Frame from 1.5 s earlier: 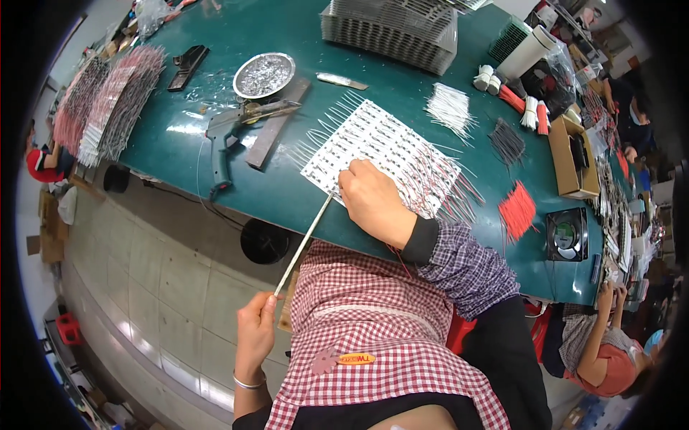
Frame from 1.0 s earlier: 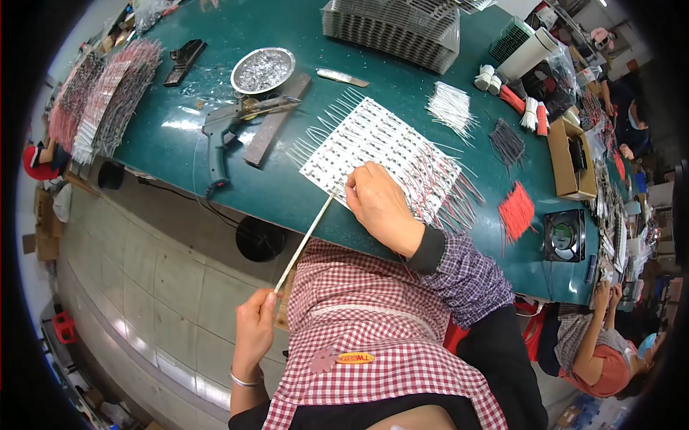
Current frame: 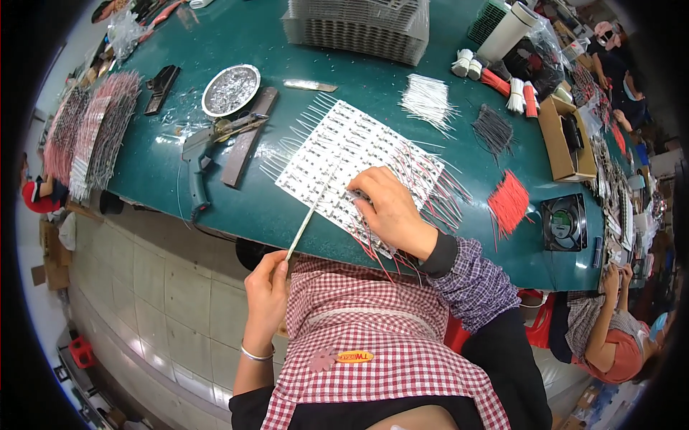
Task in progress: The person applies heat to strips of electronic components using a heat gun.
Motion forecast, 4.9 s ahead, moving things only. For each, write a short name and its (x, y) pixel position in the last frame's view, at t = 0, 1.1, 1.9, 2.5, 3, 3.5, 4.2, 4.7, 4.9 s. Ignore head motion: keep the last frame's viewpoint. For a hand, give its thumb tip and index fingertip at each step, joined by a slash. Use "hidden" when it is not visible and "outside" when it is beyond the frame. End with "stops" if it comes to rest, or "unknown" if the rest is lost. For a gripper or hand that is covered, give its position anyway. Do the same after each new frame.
long thin white stick: (313, 209) (330, 178) (334, 175) (333, 176) (332, 176) (336, 171) (345, 163) stops
left hand: (284, 263)/(286, 254) (297, 224)/(301, 217) (301, 230)/(303, 223) (300, 230)/(302, 223) (300, 230)/(302, 223) (303, 227)/(304, 219) (304, 215)/(307, 208) stops
right hand: (359, 201)/(354, 190) (365, 197)/(360, 186) (367, 130)/(373, 135) (368, 131)/(371, 135) (366, 130)/(369, 135) (369, 132)/(370, 126) (396, 141)/(386, 117) (378, 127)/(377, 128) (378, 125)/(381, 126)

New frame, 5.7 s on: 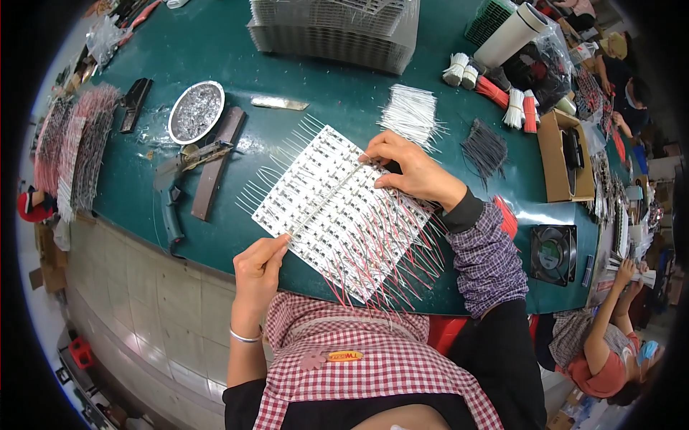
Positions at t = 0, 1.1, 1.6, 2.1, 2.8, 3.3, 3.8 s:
long thin white stick: (326, 198) (357, 215) (344, 214) (351, 210) (353, 205) (350, 205) (334, 211)
left hand: (284, 249)/(287, 235) (333, 285)/(343, 259) (317, 277)/(326, 250) (320, 287)/(333, 249) (319, 274)/(343, 222) (325, 267)/(339, 214) (313, 278)/(315, 246)
right hand: (377, 187)/(364, 160) (379, 183)/(371, 167) (380, 184)/(365, 171) (383, 183)/(360, 176) (385, 179)/(354, 176) (383, 185)/(354, 174) (365, 260)/(357, 230)

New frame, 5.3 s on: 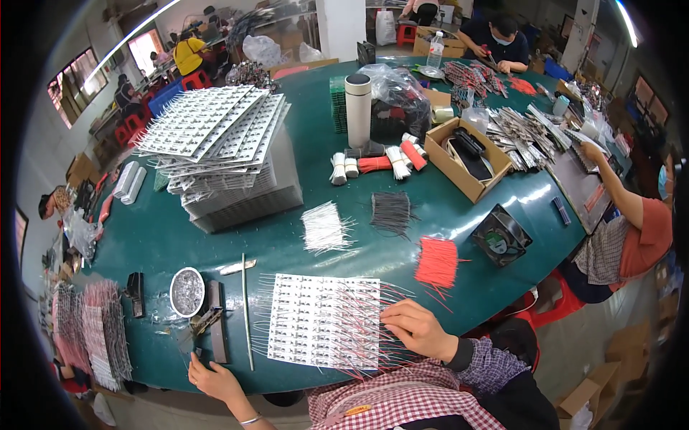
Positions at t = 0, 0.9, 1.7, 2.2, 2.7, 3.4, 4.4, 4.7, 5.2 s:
dark green soldering heat gun: (186, 342) (167, 357) (167, 367) (167, 377) (185, 368) (196, 359) (258, 334) (271, 329) (275, 323)
small bunch of white wires: hidden hidden hidden (319, 217) (317, 219) (311, 235) (324, 278) stops
left hand: (207, 366)/(190, 354) (193, 365)/(184, 359) unknown
right hand: (388, 329)/(386, 323) (407, 317)/(409, 315) (329, 244)/(327, 241) (326, 232)/(323, 229) (326, 228)/(322, 226) (324, 252)/(324, 248) (343, 281)/(327, 277) (346, 283)/(328, 277) (339, 286)/(326, 277)

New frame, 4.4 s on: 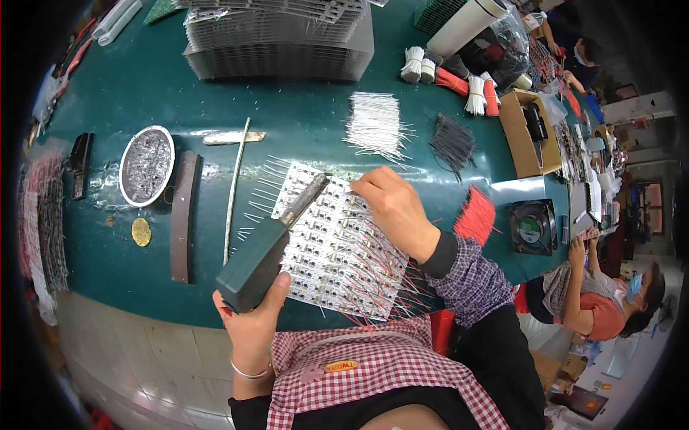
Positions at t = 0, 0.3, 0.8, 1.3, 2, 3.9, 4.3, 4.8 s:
dark green soldering heat gun: (255, 261) (276, 259) (284, 255) (283, 255) (275, 258) (262, 280) (270, 285) (277, 284)
small bunch of white wires: (350, 186) (351, 189) (349, 187) (350, 188) (350, 187) (355, 199) (344, 213) (343, 212)
left hand: (282, 278)/(259, 252) (301, 271)/(286, 259) (308, 267)/(294, 257) (304, 264)/(291, 259) (300, 272)/(287, 256) (286, 292)/(271, 274) (291, 298)/(278, 281) (299, 296)/(284, 285)
right hand: (372, 198)/(356, 187) (375, 202)/(357, 188) (369, 204)/(358, 187) (368, 203)/(358, 187) (367, 202)/(359, 189) (373, 215)/(363, 199) (366, 224)/(353, 208) (365, 223)/(352, 208)

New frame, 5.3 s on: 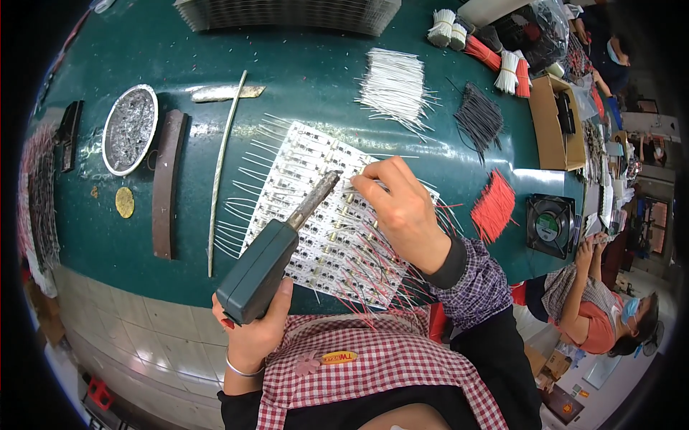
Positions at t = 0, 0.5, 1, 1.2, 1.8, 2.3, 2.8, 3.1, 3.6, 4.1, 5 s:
dark green soldering heat gun: (259, 269) (256, 276) (263, 276) (266, 276) (255, 281) (257, 288) (258, 290) (250, 293) (252, 299) (255, 300) (246, 306)
small bunch of white wires: (351, 184) (347, 193) (345, 194) (345, 194) (348, 195) (342, 207) (340, 208) (343, 207) (337, 218) stops
left hand: (283, 282)/(269, 267) (281, 292)/(267, 280) (286, 299)/(254, 275) (288, 293)/(266, 276) (284, 296)/(271, 286) (282, 303)/(267, 283) (283, 303)/(271, 292) (273, 305)/(259, 289) (275, 310)/(260, 293) (278, 311)/(264, 301) (273, 316)/(259, 304)
right hand: (373, 199)/(361, 180) (370, 211)/(357, 192) (369, 210)/(356, 191) (370, 209)/(356, 191) (370, 211)/(359, 193) (365, 220)/(353, 203) (364, 220)/(351, 206) (365, 219)/(354, 204) (362, 229)/(347, 215) stops

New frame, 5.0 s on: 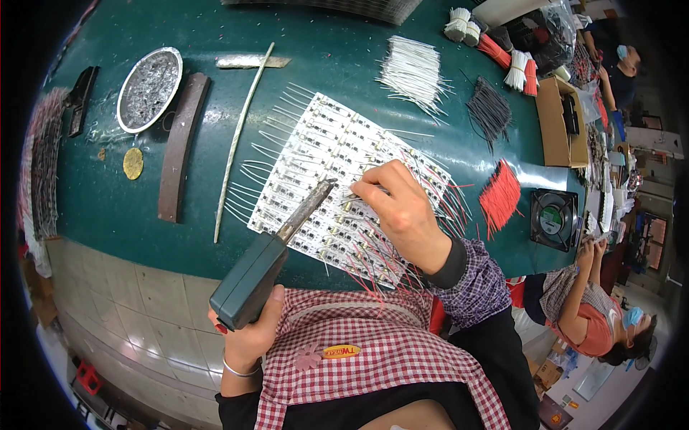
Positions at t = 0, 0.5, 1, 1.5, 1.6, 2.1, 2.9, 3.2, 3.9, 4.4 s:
dark green soldering heat gun: (250, 278) (266, 271) hidden (217, 284) (239, 290) (263, 286) (249, 295) (250, 297) (261, 297) (248, 303)
small bunch of white wires: (350, 191) (349, 192) (351, 192) (346, 200) (343, 202) (344, 201) (350, 201) (338, 215) stops
left hand: (277, 291)/(264, 277) (286, 287)/(273, 274) (75, 267)/(58, 263) (244, 293)/(223, 268) (262, 301)/(245, 275) (282, 296)/(274, 287) (274, 304)/(259, 282) (274, 306)/(261, 289) (280, 308)/(272, 296) (276, 310)/(266, 300)
right hand: (374, 201)/(361, 189) (373, 202)/(360, 189) (371, 203)/(359, 190) (372, 211)/(358, 197) (369, 212)/(354, 199) (367, 212)/(353, 199) (374, 214)/(362, 200) (363, 229)/(349, 212) stops

